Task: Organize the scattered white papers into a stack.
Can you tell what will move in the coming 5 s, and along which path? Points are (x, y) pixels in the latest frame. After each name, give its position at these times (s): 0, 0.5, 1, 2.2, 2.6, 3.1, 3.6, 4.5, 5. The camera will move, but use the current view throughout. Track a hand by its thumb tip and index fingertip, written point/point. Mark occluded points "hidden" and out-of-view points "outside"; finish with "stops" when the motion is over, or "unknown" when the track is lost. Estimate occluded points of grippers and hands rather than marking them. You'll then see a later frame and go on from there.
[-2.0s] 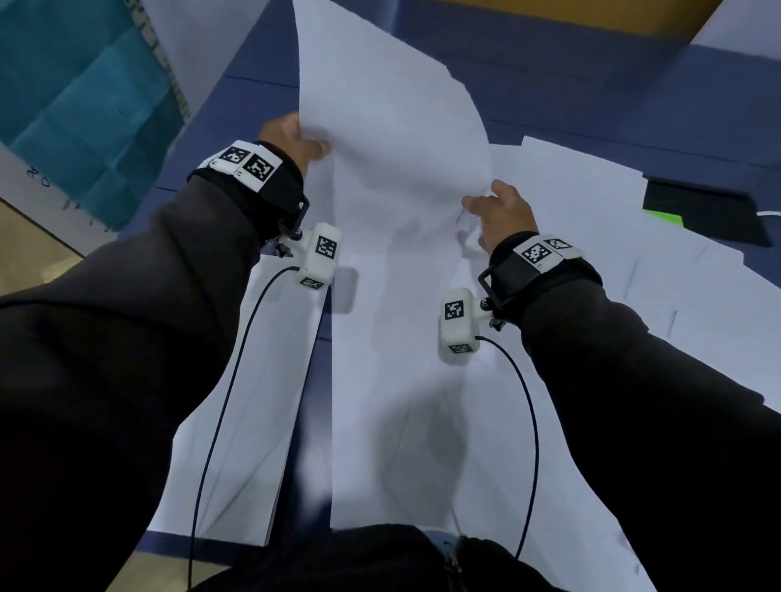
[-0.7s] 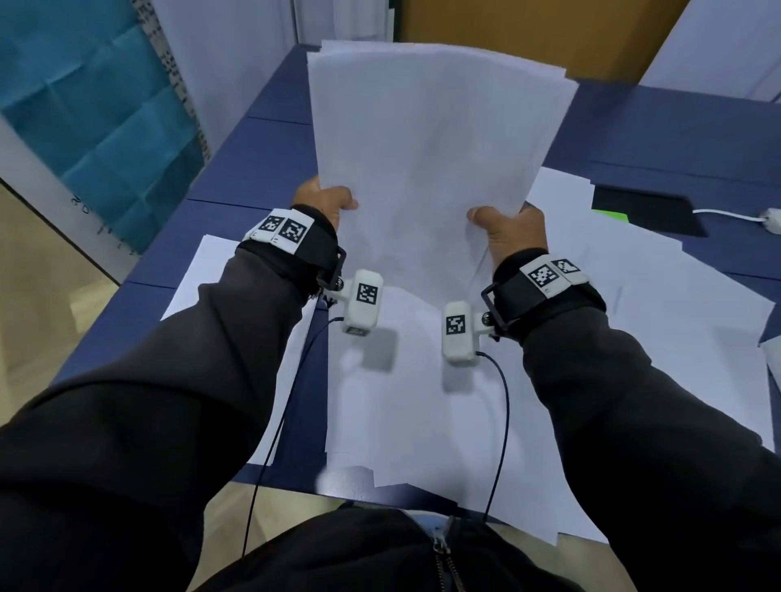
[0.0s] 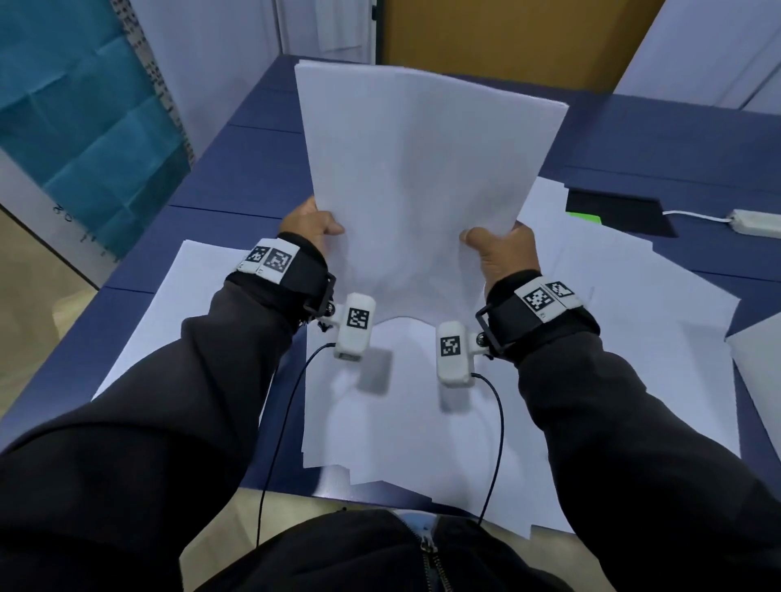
thick stack of white paper: (423, 192) (433, 194) (445, 193) (461, 234) (497, 237) (504, 245) (501, 264) (477, 282) (480, 297)
white paper sheet: hidden hidden hidden (385, 192) (385, 192) (419, 180) (429, 173) (337, 125) (395, 255)
left hand: (341, 233)/(349, 199) (349, 252)/(355, 229) (369, 268)/(364, 251) (403, 260)/(396, 254) (388, 241)/(358, 222) (387, 238)/(379, 211) (379, 236)/(375, 226) (291, 189)/(290, 190) (347, 289)/(341, 276)
right hand: (457, 236)/(467, 222) (456, 253)/(467, 241) (458, 271)/(473, 263) (493, 309)/(495, 301) (518, 315)/(522, 303) (524, 323)/(527, 316) (519, 329)/(524, 319) (500, 340)/(518, 329) (482, 352)/(499, 340)

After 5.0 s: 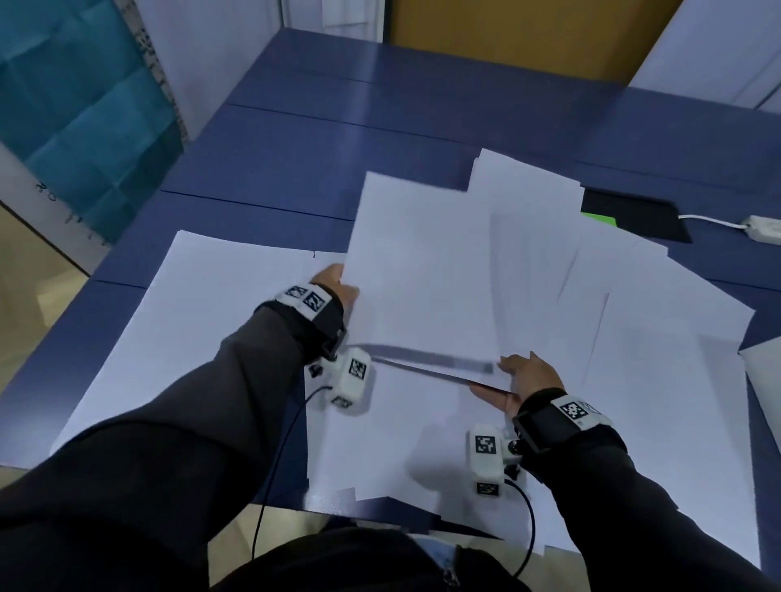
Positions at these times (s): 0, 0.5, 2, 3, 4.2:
thick stack of white paper: (494, 303) (489, 312) (584, 265) (594, 413) (571, 401)
white paper sheet: (421, 269) (465, 312) hidden hidden hidden
few loose white sheets: hidden hidden hidden (458, 370) (416, 354)
left hand: (354, 289)/(346, 275) (387, 309)/(377, 275) (456, 341)/(452, 320) (430, 353)/(401, 293) (352, 305)/(345, 312)
right hand: (496, 362)/(512, 348) (493, 364)/(501, 358) (566, 360)/(584, 366) (618, 474)/(644, 481) (596, 456)/(612, 457)

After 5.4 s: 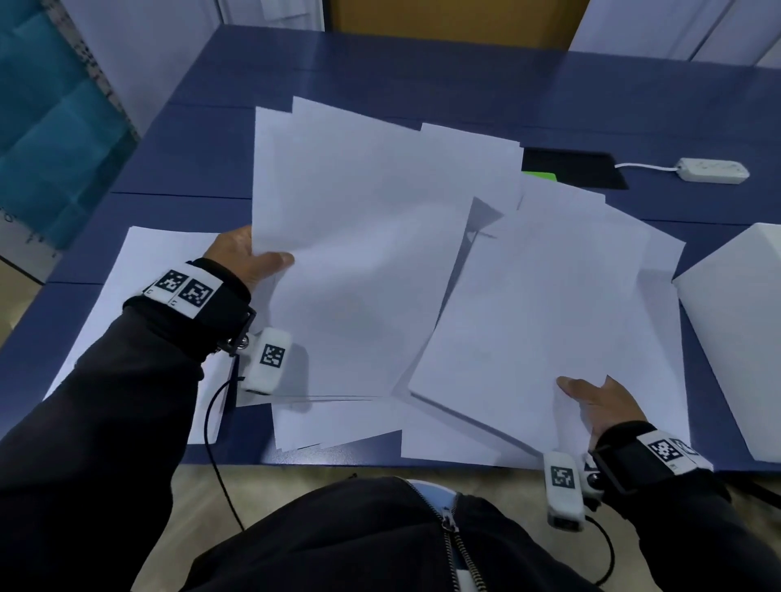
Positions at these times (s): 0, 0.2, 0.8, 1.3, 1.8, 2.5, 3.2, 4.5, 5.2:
thick stack of white paper: (535, 326) (531, 335) (570, 332) (477, 330) (506, 233) (520, 228) (502, 263) (486, 329) (485, 334)
few loose white sheets: (360, 250) (379, 260) (446, 309) (458, 354) (496, 261) hidden hidden hidden hidden
few loose white sheets: hidden hidden hidden hidden hidden hidden (346, 337) (344, 333) (333, 322)
left hand: (292, 256)/(293, 237) (321, 264)/(318, 247) (367, 284)/(367, 262) (397, 320)/(393, 297) (391, 260)/(396, 229) (409, 262)/(422, 227) (341, 292)/(329, 273) (317, 309)/(268, 270) (302, 321)/(269, 308)
right hand: (552, 370)/(563, 374) (553, 380)/(562, 379) (529, 383)/(529, 378) (519, 378)/(507, 368) (539, 296)/(557, 327) (533, 285)/(557, 272) (533, 320)/(532, 322) (519, 379)/(521, 373) (519, 378)/(530, 383)

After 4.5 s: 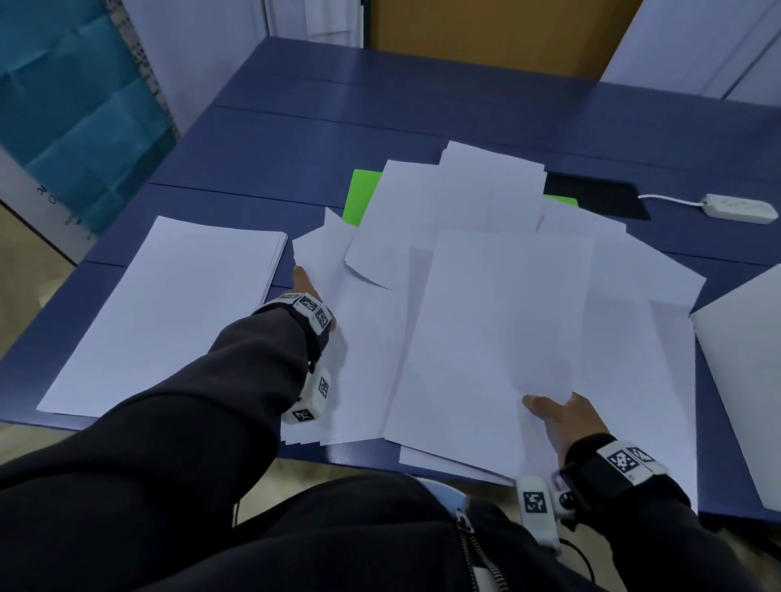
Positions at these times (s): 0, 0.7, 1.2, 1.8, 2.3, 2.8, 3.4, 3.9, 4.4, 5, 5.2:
thick stack of white paper: (494, 344) (493, 349) (514, 340) (520, 337) (519, 347) (493, 346) (531, 226) (529, 244) (540, 254) (512, 351) (511, 352)
few loose white sheets: (354, 336) (344, 323) (346, 302) (373, 244) (440, 355) (473, 357) (512, 247) hidden hidden hidden hidden
left hand: (330, 309)/(288, 268) (316, 320)/(285, 304) (292, 303)/(287, 286) (305, 296)/(315, 274) (375, 326)/(365, 318) (405, 325)/(395, 320) (409, 262)/(410, 237) (414, 270)/(428, 247) (386, 293)/(372, 268) (362, 314)/(327, 252) (358, 304)/(329, 254)
right hand: (523, 398)/(525, 392) (524, 396)/(534, 403) (545, 391)/(567, 394) (536, 381)/(558, 387) (542, 386)/(555, 385) (527, 387)/(528, 378) (543, 331)/(546, 333) (530, 311)/(548, 296) (550, 317)/(560, 325) (545, 385)/(558, 388) (538, 383)/(560, 391)

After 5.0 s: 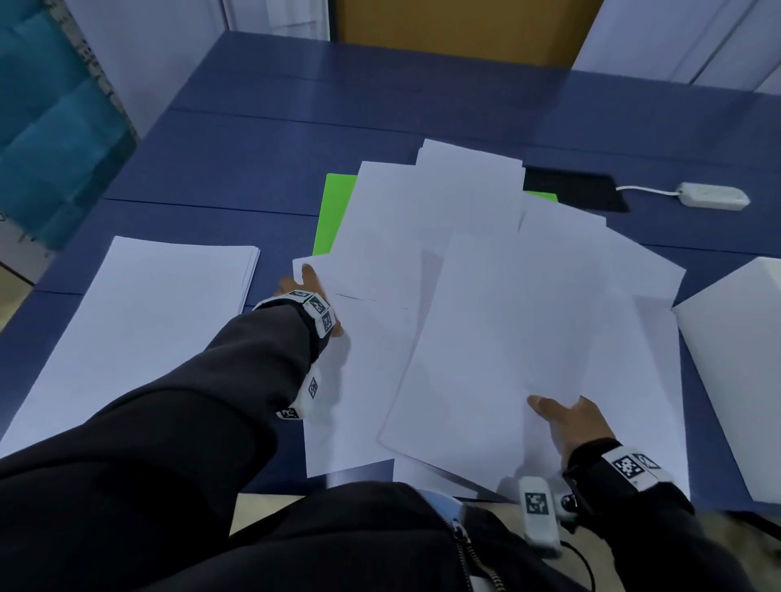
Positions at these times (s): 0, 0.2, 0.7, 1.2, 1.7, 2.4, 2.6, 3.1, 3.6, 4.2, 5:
thick stack of white paper: (500, 360) (499, 360) (493, 362) (470, 360) (470, 355) (506, 341) (455, 339) (469, 274) (465, 264) (464, 253) (508, 284)
white paper sheet: (360, 366) (360, 366) (364, 366) (346, 345) (271, 237) (415, 357) (432, 350) (463, 286) hidden hidden hidden
left hand: (344, 330)/(303, 266) (340, 319)/(306, 268) (341, 329)/(293, 298) (307, 326)/(305, 315) (191, 266)/(203, 255) (330, 322)/(344, 320) (355, 324)/(355, 324) (353, 279)/(369, 272) (359, 307)/(367, 263) (361, 312)/(363, 289) (372, 277)/(355, 256)
right hand: (536, 394)/(549, 396) (529, 391)/(551, 396) (531, 395)/(544, 398) (508, 393)/(520, 394) (508, 388)/(519, 388) (488, 387)/(481, 371) (489, 380)/(477, 375) (514, 314)/(505, 324) (492, 331)/(507, 318) (480, 339)/(489, 326) (516, 338)/(530, 352)

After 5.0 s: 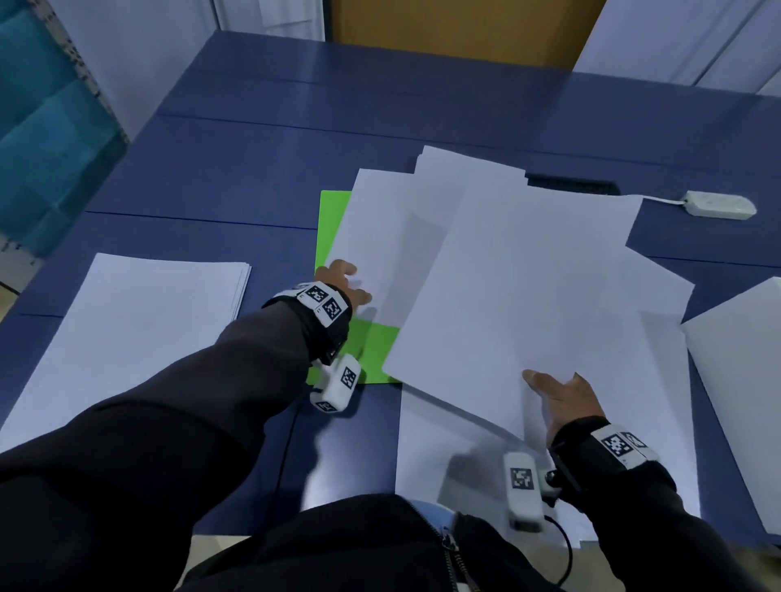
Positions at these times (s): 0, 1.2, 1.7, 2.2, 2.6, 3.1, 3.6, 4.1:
thick stack of white paper: (512, 305) (480, 297) (480, 302) (483, 306) (497, 315) (485, 330) (452, 338) (449, 340)
few loose white sheets: (384, 244) (384, 244) (387, 231) (389, 218) (372, 207) (407, 260) (445, 341) (443, 346)
left hand: (369, 296)/(351, 273) (359, 278)/(334, 235) unknown
right hand: (521, 364)/(535, 377) (494, 356)/(514, 368) (492, 357)/(517, 370) (502, 360)/(510, 355) (506, 361)/(523, 368) (486, 375)/(492, 382) (497, 370)/(489, 385) (496, 392)/(498, 390)

